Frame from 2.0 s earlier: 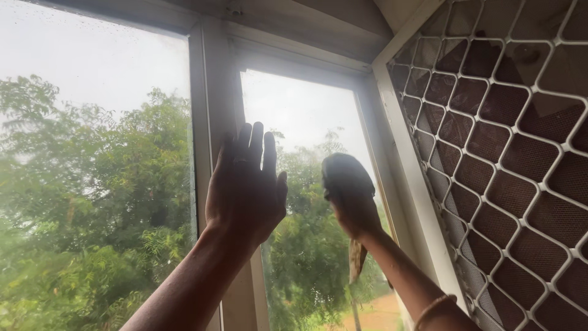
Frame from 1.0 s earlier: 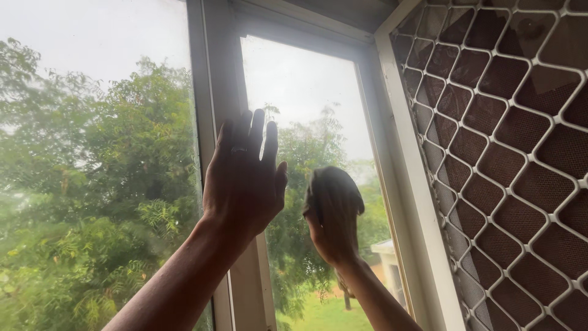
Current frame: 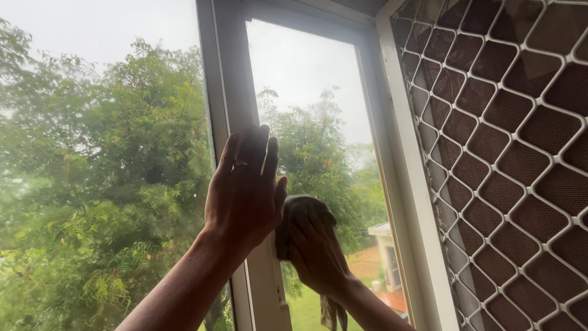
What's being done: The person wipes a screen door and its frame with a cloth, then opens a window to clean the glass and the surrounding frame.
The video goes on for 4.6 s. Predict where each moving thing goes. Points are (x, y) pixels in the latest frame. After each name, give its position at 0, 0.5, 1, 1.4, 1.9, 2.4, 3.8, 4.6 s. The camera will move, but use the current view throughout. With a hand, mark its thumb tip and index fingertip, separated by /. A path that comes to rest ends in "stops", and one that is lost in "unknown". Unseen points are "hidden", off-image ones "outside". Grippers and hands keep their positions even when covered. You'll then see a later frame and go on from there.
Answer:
dark grey-green cloth: (304, 223) (293, 183) (311, 297) (295, 185) (298, 290) (342, 169) (316, 227) (307, 187)
left hand: (286, 180)/(268, 139) (283, 183)/(263, 137) (271, 212)/(270, 165) (254, 213)/(267, 164) (245, 220)/(264, 166) (252, 233)/(262, 179) (295, 202)/(285, 160) (296, 202)/(283, 161)
right hand: (291, 246)/(287, 222) (273, 200)/(268, 175) (303, 319)/(294, 301) (273, 199)/(271, 176) (300, 311)/(276, 300) (326, 168)/(334, 162) (305, 249)/(298, 227) (288, 209)/(285, 193)

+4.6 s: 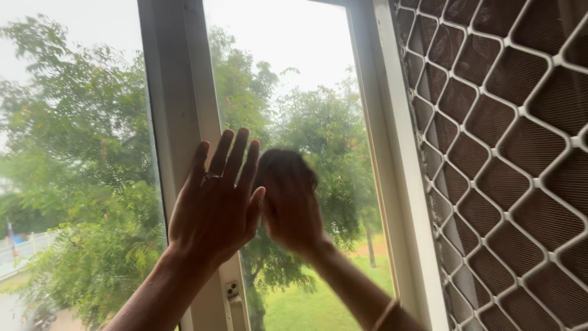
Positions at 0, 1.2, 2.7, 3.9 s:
dark grey-green cloth: (287, 172) (375, 310) (284, 320) outside
left hand: (263, 190)/(250, 143) (260, 187)/(249, 142) (279, 263)/(276, 214) outside
right hand: (264, 196)/(262, 178) (359, 326)/(368, 302) outside/(262, 314) outside

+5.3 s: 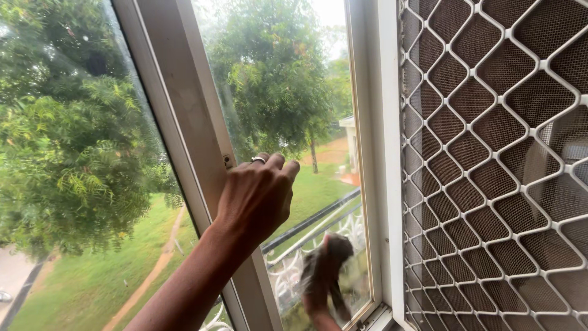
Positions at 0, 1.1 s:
dark grey-green cloth: (329, 262) (344, 202)
right hand: (319, 252)/(312, 252) (331, 203)/(347, 181)

